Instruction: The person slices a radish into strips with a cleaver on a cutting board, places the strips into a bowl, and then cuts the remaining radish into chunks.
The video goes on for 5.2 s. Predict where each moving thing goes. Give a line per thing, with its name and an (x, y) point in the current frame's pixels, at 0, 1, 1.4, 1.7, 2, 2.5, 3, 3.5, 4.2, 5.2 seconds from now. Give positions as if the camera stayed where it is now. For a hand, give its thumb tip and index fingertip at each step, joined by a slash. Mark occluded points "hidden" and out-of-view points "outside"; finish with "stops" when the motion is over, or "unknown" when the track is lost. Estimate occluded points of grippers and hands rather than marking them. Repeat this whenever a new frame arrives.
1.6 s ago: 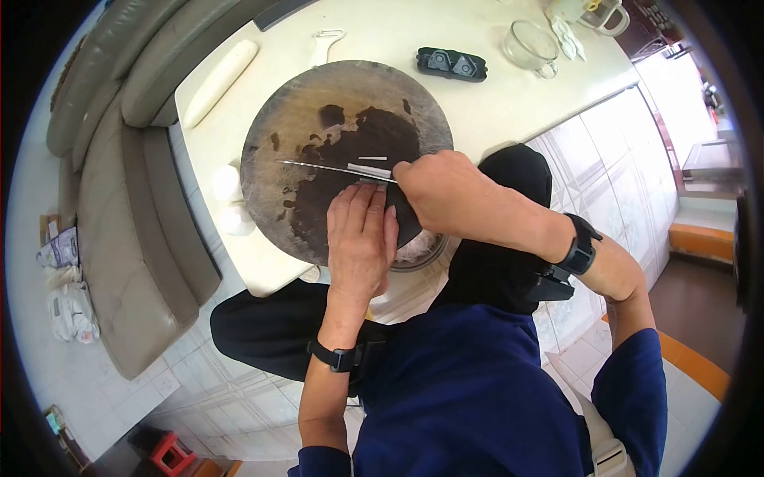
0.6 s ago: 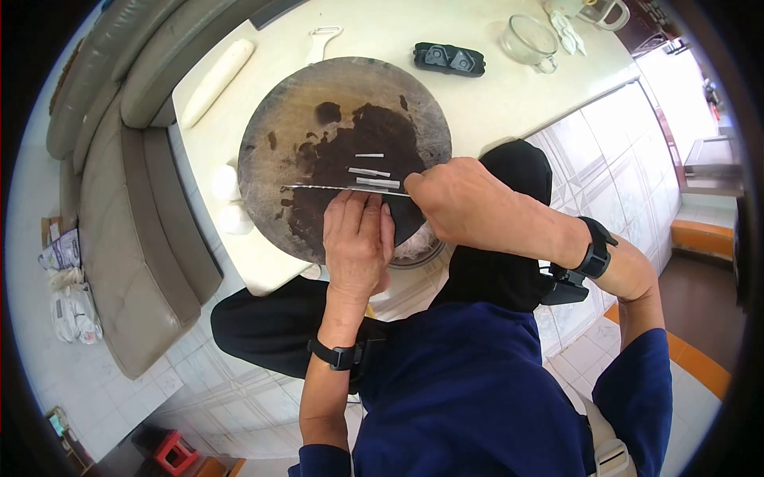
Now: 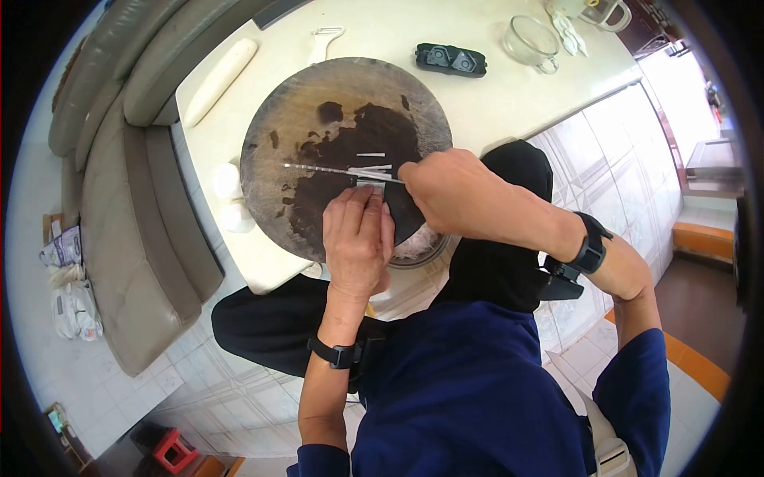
steel cleaver with black handle: (356, 174) (355, 196) (355, 197) (346, 194) (354, 199) (354, 192) (348, 184) (348, 185) (356, 202) (348, 188)
left hand: (381, 208)/(380, 192) (383, 213)/(378, 201) (384, 218)/(378, 201) (383, 219)/(377, 202) (381, 217)/(377, 201) (382, 218)/(378, 203) (381, 219)/(377, 204) stops
right hand: (425, 197)/(422, 191) (425, 216)/(424, 212) (427, 216)/(424, 210) (411, 219)/(413, 217) (426, 218)/(424, 212) (420, 217)/(421, 213) (412, 216)/(413, 212) (408, 220)/(411, 216) (426, 223)/(424, 214) (411, 220)/(412, 214)

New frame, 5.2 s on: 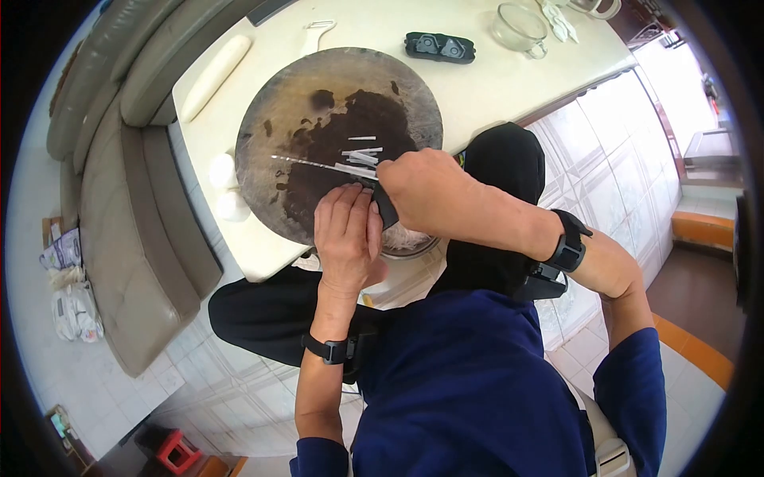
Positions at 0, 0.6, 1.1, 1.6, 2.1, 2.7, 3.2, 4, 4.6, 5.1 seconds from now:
steel cleaver with black handle: (339, 169) (338, 188) (342, 196) (344, 199) (342, 199) (344, 195) (346, 191) (351, 178) (348, 194) (347, 207)
bunch of thin radish strips: (361, 165) (360, 170) (362, 172) (363, 174) (363, 176) (362, 174) (362, 172) (359, 179) (358, 183) (359, 187)
left hand: (371, 207)/(368, 191) (370, 212)/(366, 197) (369, 214)/(364, 201) (369, 220)/(365, 202) (367, 220)/(365, 204) (370, 221)/(364, 204) (365, 220)/(364, 203) (361, 226)/(357, 208) (358, 228)/(353, 219) (362, 228)/(358, 215)
right hand: (402, 199)/(403, 194) (404, 217)/(404, 211) (408, 222)/(406, 211) (413, 224)/(411, 215) (408, 226)/(411, 222) (411, 223)/(409, 214) (412, 219)/(415, 215) (404, 206)/(417, 204) (415, 218)/(417, 216) (411, 223)/(417, 221)

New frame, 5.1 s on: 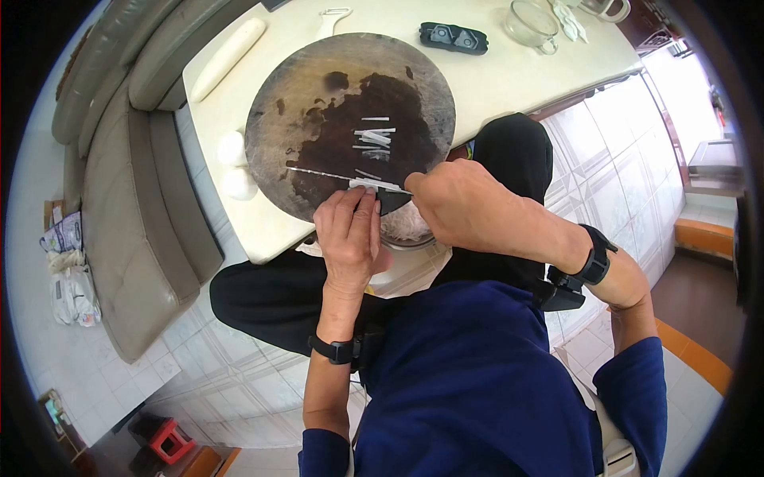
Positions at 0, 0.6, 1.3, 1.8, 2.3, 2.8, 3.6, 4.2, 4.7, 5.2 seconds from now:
steel cleaver with black handle: (359, 181) (343, 192) (348, 188) (337, 185) (345, 189) (350, 182) (334, 195) (335, 190) (337, 188) (341, 195)
bunch of thin radish strips: (371, 165) (369, 166) (370, 167) (366, 167) (369, 168) (367, 173) stops
left hand: (372, 207)/(369, 192) (379, 216)/(371, 198) (380, 216)/(370, 194) (380, 218)/(370, 196) (381, 218)/(371, 195) (374, 221)/(369, 203) stops
right hand: (424, 200)/(430, 199) (410, 218)/(408, 211) (413, 209)/(415, 201) (398, 210)/(399, 204) (413, 206)/(414, 201) (410, 205)/(415, 202) (397, 226)/(396, 218) (399, 218)/(400, 210) (400, 219)/(403, 212) (404, 218)/(409, 213)

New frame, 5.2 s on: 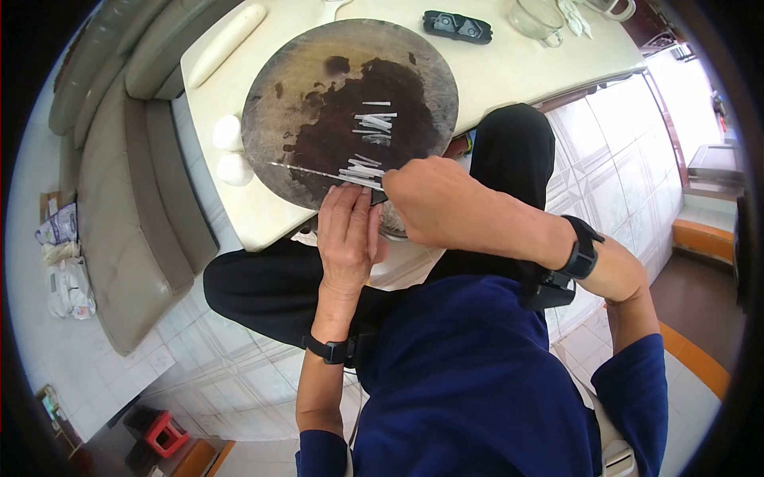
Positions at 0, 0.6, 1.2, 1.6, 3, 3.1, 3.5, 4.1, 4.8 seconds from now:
steel cleaver with black handle: (340, 179) (355, 94) (424, 107) (458, 94) (425, 181) (446, 140) (535, 65) (540, 55) (507, 45)
bunch of thin radish strips: (365, 161) (370, 156) (375, 150) (375, 150) (364, 224) (382, 225) (400, 202) hidden hidden
left hand: (374, 210)/(367, 192) (363, 142)/(335, 117) (342, 138)/(336, 125) (333, 202)/(325, 185) (362, 227)/(350, 216) (377, 230)/(368, 218) (396, 203)/(395, 200) (399, 205)/(395, 201) (301, 200)/(294, 184)
right hand: (405, 204)/(410, 199) (402, 131)/(411, 149) (475, 146)/(486, 165) (493, 120)/(498, 138) (492, 211)/(502, 218) (508, 181)/(523, 200) (553, 97)/(551, 122) (555, 92)/(552, 115) (527, 88)/(530, 105)

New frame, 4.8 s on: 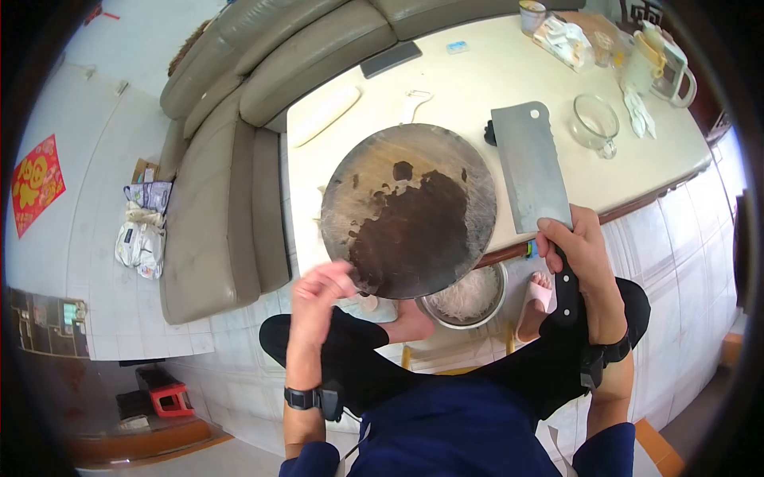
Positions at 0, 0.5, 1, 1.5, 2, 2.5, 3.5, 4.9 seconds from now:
steel cleaver with black handle: (534, 176) (510, 187) (436, 223) (413, 242) (399, 252) (400, 248) (395, 258) (410, 247)
peeled white radish chunk: hidden (309, 234) (351, 242) (407, 246) stops
left hand: (345, 281)/(345, 267) (320, 242)/(299, 226) (366, 254)/(330, 235) (411, 262)/(391, 243) (404, 260)/(389, 247) (319, 203)/(317, 186) (390, 182)/(401, 181) (410, 186)/(412, 179)
right hand: (544, 223)/(545, 239) (519, 236)/(521, 248) (465, 272)/(463, 274) (449, 292)/(450, 272) (435, 308)/(439, 293) (444, 305)/(449, 296) (441, 325)/(442, 302) (452, 301)/(451, 284)

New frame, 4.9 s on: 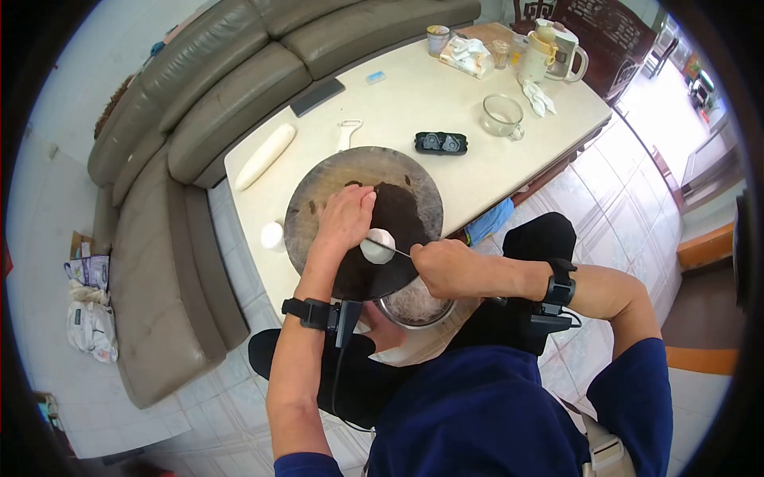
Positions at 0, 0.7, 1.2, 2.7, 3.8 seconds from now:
steel cleaver with black handle: (382, 246) (383, 248) (392, 222) (455, 168) (447, 169)
peeled white radish chunk: (377, 246) (377, 246) (375, 252) (360, 254) (347, 246)
white radish half chunk: hidden hidden (384, 234) (395, 223) (343, 208)
left hand: (368, 196)/(366, 192) (356, 189)/(342, 176) (375, 254)/(354, 220) (405, 224)/(392, 206) (355, 253)/(334, 231)
right hand: (433, 276)/(427, 264) (428, 279)/(426, 270) (422, 244)/(430, 245) (469, 200)/(471, 205) (462, 202)/(464, 200)

